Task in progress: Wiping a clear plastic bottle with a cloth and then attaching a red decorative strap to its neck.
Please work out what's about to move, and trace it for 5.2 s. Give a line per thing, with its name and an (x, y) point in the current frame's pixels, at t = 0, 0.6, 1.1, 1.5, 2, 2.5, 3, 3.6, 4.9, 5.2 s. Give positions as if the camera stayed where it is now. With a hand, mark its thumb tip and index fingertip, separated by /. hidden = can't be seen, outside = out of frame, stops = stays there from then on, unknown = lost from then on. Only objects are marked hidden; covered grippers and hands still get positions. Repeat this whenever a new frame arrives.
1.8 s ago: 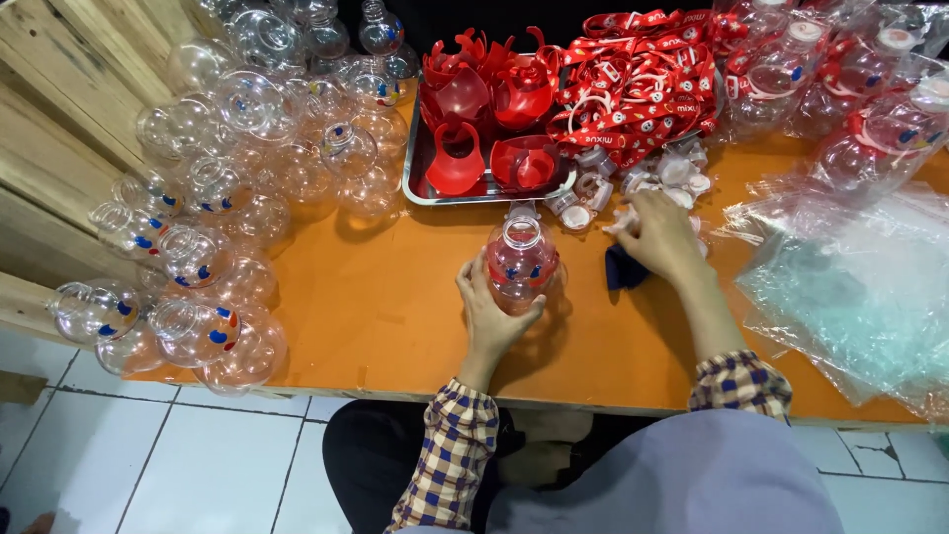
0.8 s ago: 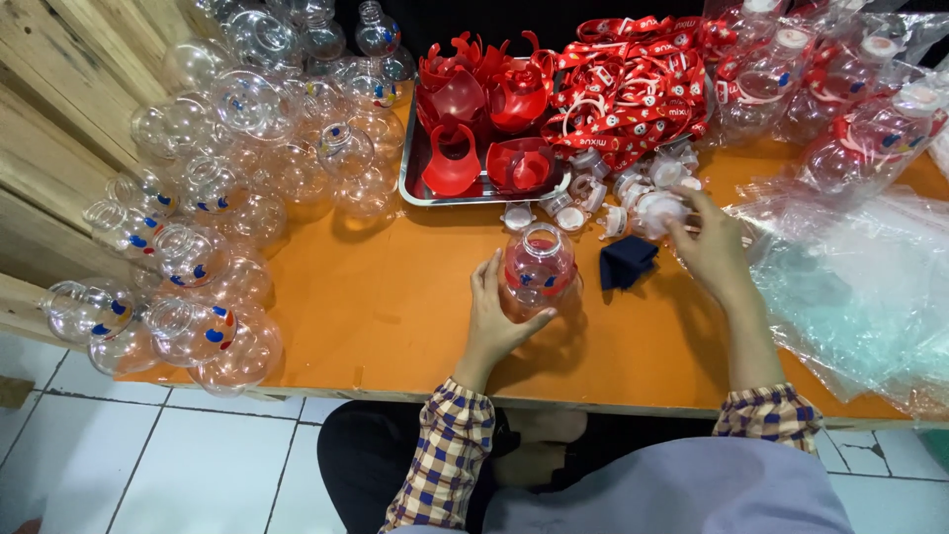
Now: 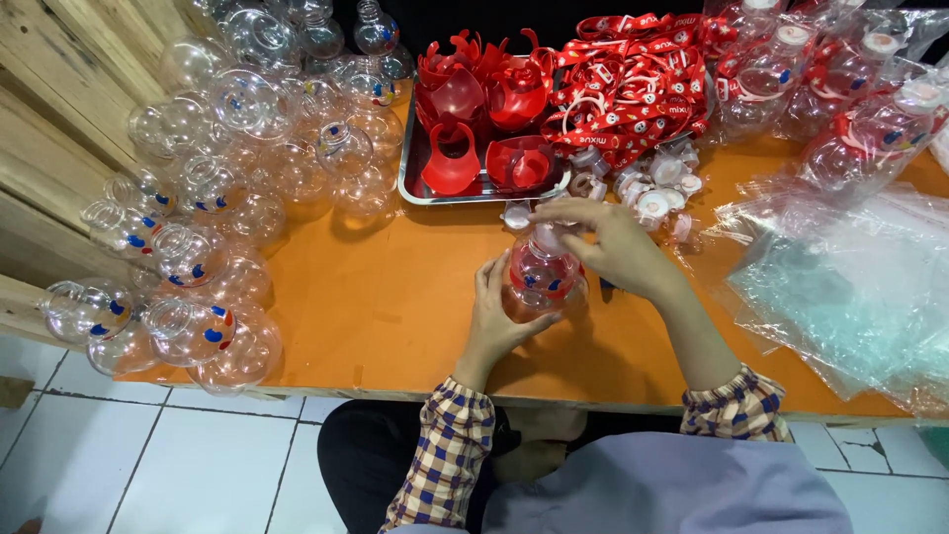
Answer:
clear plastic bottle with red collar: (541, 276) (537, 281) (529, 282) (539, 277) (526, 282) (539, 277) (537, 278) (540, 271) (467, 235) (467, 235)
white bottle cap: (550, 237) (546, 244) (539, 237) (550, 240) (539, 237) (551, 240) (551, 239) (549, 234) (460, 199) (460, 199)
left hand: (563, 321)/(512, 250) (562, 324)/(515, 256) (564, 324)/(515, 253) (564, 324)/(515, 254) (562, 323)/(512, 256) (566, 325)/(516, 256) (563, 323)/(513, 255) (563, 322)/(512, 255) (493, 273)/(412, 221) (592, 274)/(599, 248)
right hand: (557, 234)/(530, 212) (551, 266)/(527, 240) (509, 249)/(555, 230) (535, 275)/(537, 198) (516, 247)/(558, 237) (540, 273)/(533, 209) (528, 251)/(555, 228) (539, 262)/(542, 203) (658, 225)/(689, 174) (629, 178)/(644, 143)

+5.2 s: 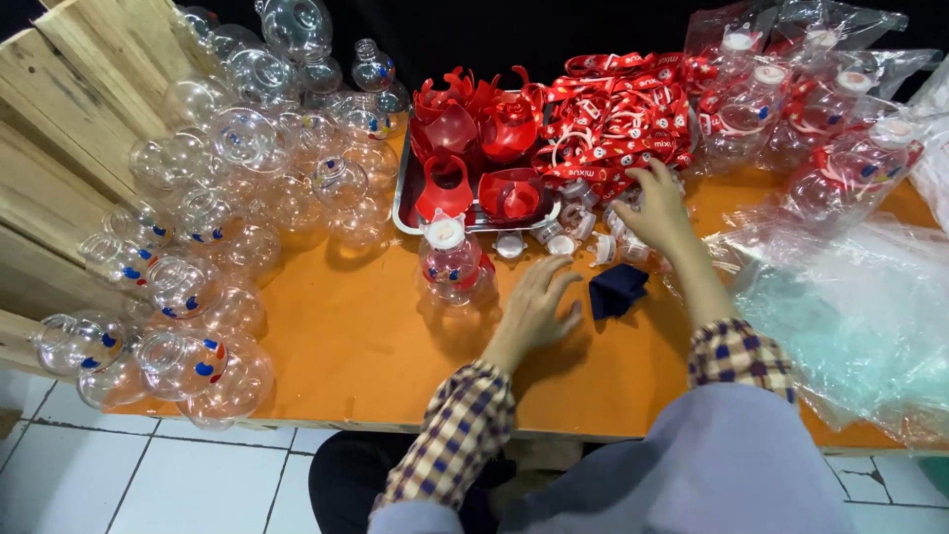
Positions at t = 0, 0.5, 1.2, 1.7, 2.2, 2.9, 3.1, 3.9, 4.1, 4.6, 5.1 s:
red printed strap with pale ring: hidden (604, 183) (607, 183) (618, 289) (615, 293) (617, 307) (624, 307) (596, 307) (600, 305) (604, 303) (606, 311)
left hand: (577, 304)/(583, 278) (563, 293)/(561, 274) (567, 292)/(543, 254) (566, 296)/(543, 272) (564, 314)/(563, 276) (577, 336)/(571, 309) (574, 319)/(563, 306) (554, 290)/(557, 263) (558, 294)/(558, 265) (544, 290)/(539, 288) (532, 286)/(531, 292)
right hand: (612, 210)/(625, 176) (613, 205)/(618, 185) (669, 180)/(649, 175) (709, 268)/(704, 270) (607, 304)/(624, 268) (600, 299)/(602, 287) (602, 306)/(608, 303) (614, 310)/(596, 284) (620, 303)/(615, 270) (643, 284)/(653, 265) (704, 297)/(731, 271)

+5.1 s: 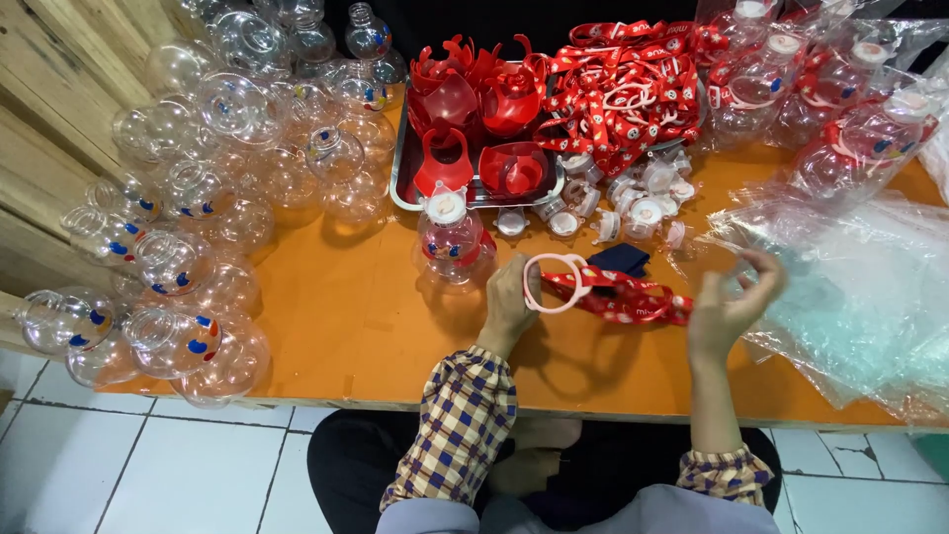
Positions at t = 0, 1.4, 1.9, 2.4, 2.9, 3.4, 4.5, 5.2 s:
red printed strap with pale ring: (611, 292) (612, 279) (583, 320) (595, 293) (579, 285) (589, 283) (589, 294) (593, 302)
left hand: (536, 266)/(534, 272) (522, 284)/(505, 281) (481, 296)/(463, 274) (474, 292)/(479, 304) (460, 297)/(458, 289) (472, 301)/(467, 287) (444, 302)/(443, 304) (472, 313)/(478, 306)
right hand: (713, 278)/(743, 252) (715, 229)/(703, 223) (664, 304)/(670, 306) (737, 227)/(725, 245) (678, 254)/(681, 252) (706, 250)/(711, 239) (728, 272)/(726, 262) (731, 246)/(724, 255)

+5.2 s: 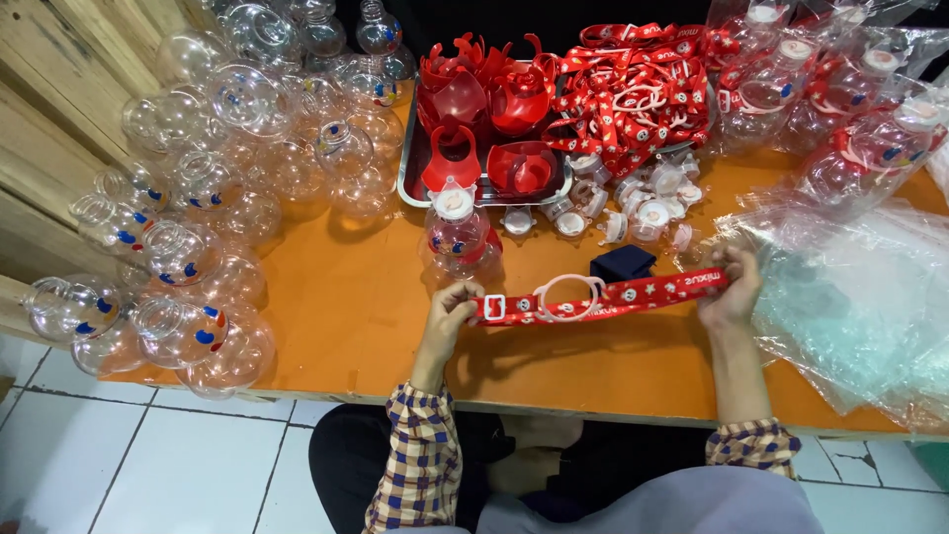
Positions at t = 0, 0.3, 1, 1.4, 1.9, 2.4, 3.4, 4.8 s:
red printed strap with pale ring: (598, 298) (572, 301) (571, 300) (581, 302) (583, 302) (578, 303) (566, 305) (579, 302)
left hand: (477, 307)/(483, 300) (462, 299)/(471, 296) (505, 309)/(504, 304) (510, 302)/(507, 302) (506, 305)/(499, 302) (465, 293)/(467, 316) (474, 295)/(468, 317) (531, 295)/(530, 301)
right hand: (737, 246)/(730, 255) (675, 261)/(670, 269) (527, 331)/(531, 290) (501, 319)/(506, 292) (508, 316)/(516, 295) (506, 310)/(515, 288) (531, 312)/(536, 285) (524, 309)/(536, 288)

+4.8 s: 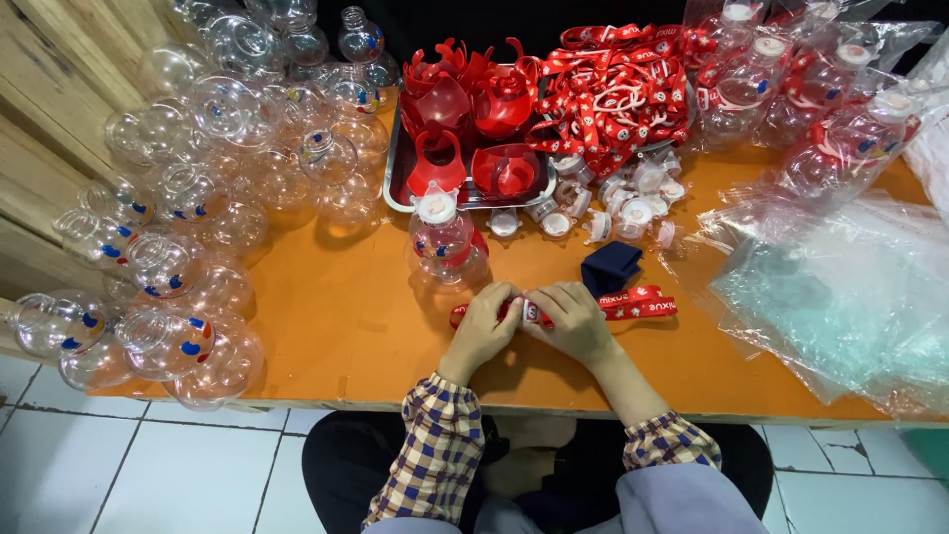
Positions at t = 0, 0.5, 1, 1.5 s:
red printed strap with pale ring: (571, 307) (550, 302) (539, 294) (558, 290)
left hand: (522, 301)/(522, 307) (483, 282)/(498, 285) (465, 270)/(477, 265) (516, 260)/(532, 264)
right hand: (516, 316)/(528, 294) (550, 304)/(556, 271) (555, 312)/(583, 268) (585, 289)/(587, 267)

